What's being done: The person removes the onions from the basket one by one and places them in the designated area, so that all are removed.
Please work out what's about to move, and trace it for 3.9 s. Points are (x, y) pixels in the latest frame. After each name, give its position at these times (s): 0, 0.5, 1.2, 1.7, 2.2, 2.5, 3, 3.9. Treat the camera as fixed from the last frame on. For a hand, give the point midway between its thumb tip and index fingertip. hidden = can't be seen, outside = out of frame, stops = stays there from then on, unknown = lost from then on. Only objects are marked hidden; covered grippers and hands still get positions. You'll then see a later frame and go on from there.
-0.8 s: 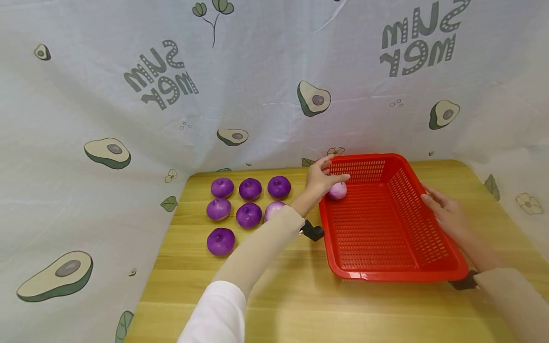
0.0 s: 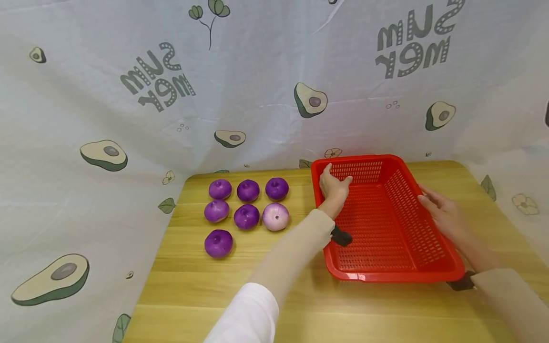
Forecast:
pale purple onion: hidden hidden (340, 190) (342, 191) (346, 188) (352, 185) (353, 183) (313, 192)
left hand: (353, 169) (352, 175) (353, 182) (355, 185) (358, 181) (364, 177) (365, 175) (325, 183)

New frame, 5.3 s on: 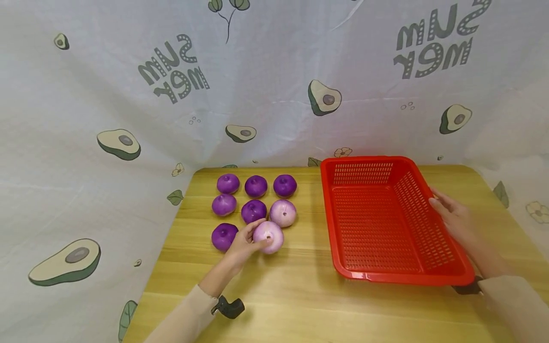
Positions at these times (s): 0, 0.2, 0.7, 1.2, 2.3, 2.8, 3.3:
left hand: (278, 230) (277, 235) (275, 238) (275, 234) (272, 226) (256, 211) (236, 187)
right hand: (444, 194) (444, 194) (444, 194) (443, 194) (443, 194) (444, 194) (459, 196)

